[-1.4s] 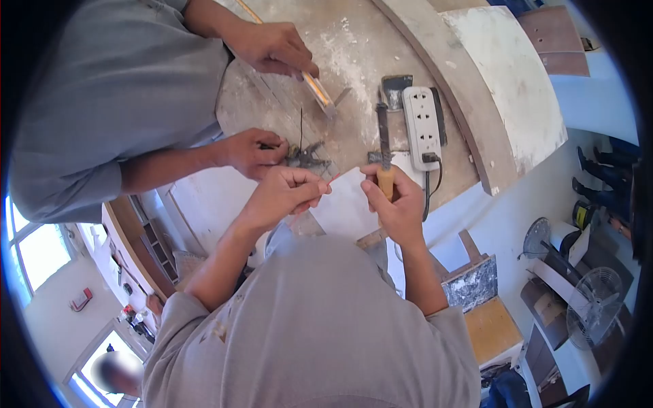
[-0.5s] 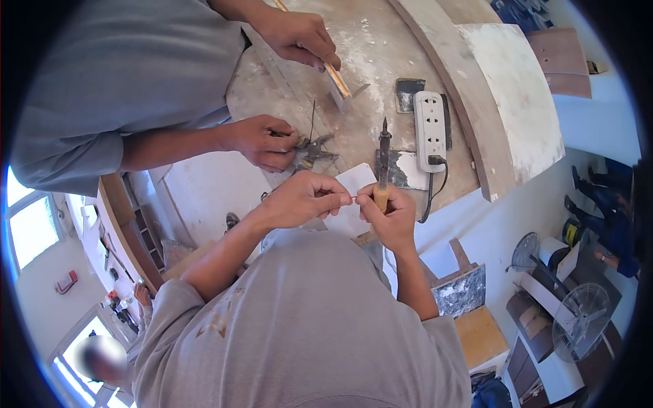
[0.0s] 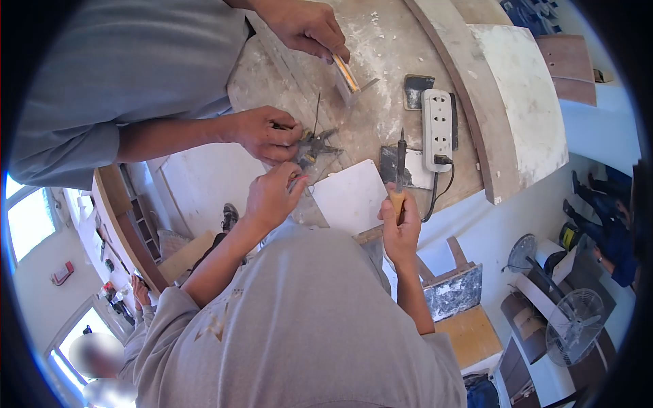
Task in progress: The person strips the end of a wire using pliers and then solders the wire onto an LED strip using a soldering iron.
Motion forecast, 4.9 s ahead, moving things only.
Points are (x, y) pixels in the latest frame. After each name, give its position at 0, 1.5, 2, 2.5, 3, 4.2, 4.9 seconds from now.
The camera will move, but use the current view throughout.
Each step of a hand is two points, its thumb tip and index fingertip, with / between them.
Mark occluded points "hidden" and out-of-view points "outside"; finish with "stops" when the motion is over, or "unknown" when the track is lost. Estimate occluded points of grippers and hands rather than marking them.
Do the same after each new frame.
wooden-handled soldering iron: (399, 188) (410, 160) stops
short red wire: (305, 187) hidden (274, 223) (253, 169) (323, 184) (340, 192) (339, 209)
black and yellow pliers: (314, 147) (286, 121) (304, 171) (347, 187) (366, 208) (379, 211) (382, 220)
left hand: (305, 181)/(298, 172) (271, 164)/(261, 153) (281, 229)/(276, 215) (250, 174)/(258, 168) (317, 188)/(327, 195) (329, 195)/(345, 201) (330, 213)/(343, 224)
right hand: (385, 202)/(391, 186) (389, 193)/(408, 169) (281, 205)/(303, 136) (330, 216)/(336, 203) (349, 233)/(356, 224) (360, 230)/(367, 214) (358, 231)/(365, 220)

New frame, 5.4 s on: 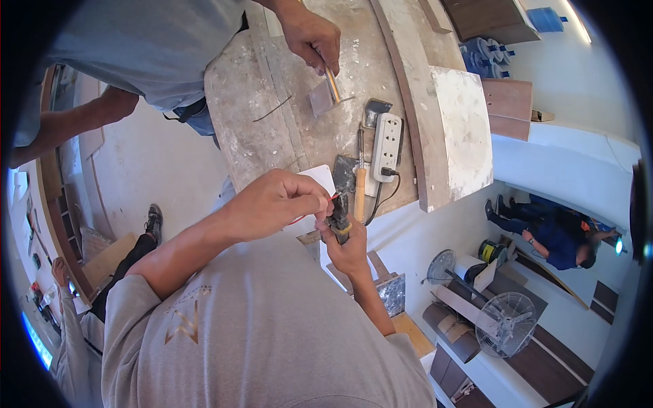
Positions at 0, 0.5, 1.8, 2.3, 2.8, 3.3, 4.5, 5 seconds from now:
wooden-handled soldering iron: (360, 172) (360, 172) (360, 172) (360, 172) (360, 172) (360, 172) (365, 171) (415, 178)
short red wire: (330, 199) (323, 197) (325, 212) (316, 212) (278, 191) (239, 170) (269, 148) (307, 137)
black and yellow pliers: (341, 220) (335, 217) (338, 229) (331, 228) (349, 217) (279, 141) (277, 119) (277, 119)
left hand: (323, 203)/(323, 220) (317, 203)/(314, 221) (319, 215)/(319, 231) (310, 214)/(313, 227) (275, 199)/(282, 210) (254, 170)/(258, 162) (269, 148)/(272, 146) (305, 144)/(301, 141)
right hand: (319, 226)/(324, 217) (317, 225)/(320, 214) (316, 234)/(316, 221) (308, 234)/(308, 221) (327, 213)/(325, 206) (274, 148)/(304, 119) (358, 191)/(370, 186) (407, 223)/(412, 197)

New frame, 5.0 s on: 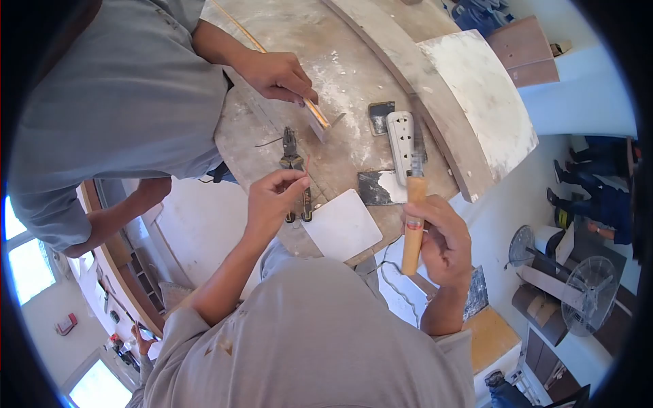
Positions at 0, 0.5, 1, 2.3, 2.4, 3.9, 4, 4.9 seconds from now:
wooden-handled soldering iron: (416, 182) (422, 174) (382, 173) (373, 172) hidden (372, 172) stops
short red wire: (307, 171) (329, 175) (330, 160) stops
left hand: (306, 180)/(305, 177) (325, 160)/(328, 162) (324, 151)/(329, 156) (326, 147)/(332, 154) (327, 147)/(332, 154) (329, 150)/(330, 155) stops
right hand: (420, 234)/(408, 207) (454, 195)/(443, 173) (404, 186)/(393, 172) (392, 183)/(383, 171) unknown

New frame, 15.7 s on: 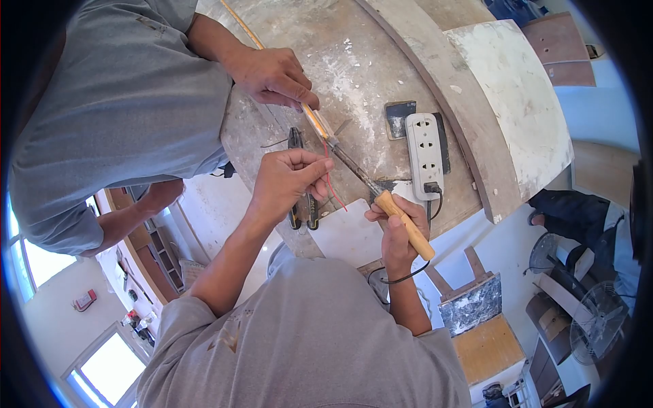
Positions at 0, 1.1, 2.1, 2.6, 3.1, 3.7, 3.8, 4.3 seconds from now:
wooden-handled soldering iron: (381, 196) (384, 194) (384, 194) (384, 194) (384, 193) (383, 193) (383, 193) (401, 195)
short red wire: (329, 177) (329, 175) (328, 176) (330, 176) (330, 175) (330, 175) (330, 175) (317, 189)
left hand: (330, 161)/(329, 167) (330, 161)/(329, 165) (328, 157)/(328, 165) (329, 157)/(331, 167) (330, 156)/(332, 166) (330, 156)/(330, 165) (330, 156)/(331, 165) (321, 173)/(323, 176)

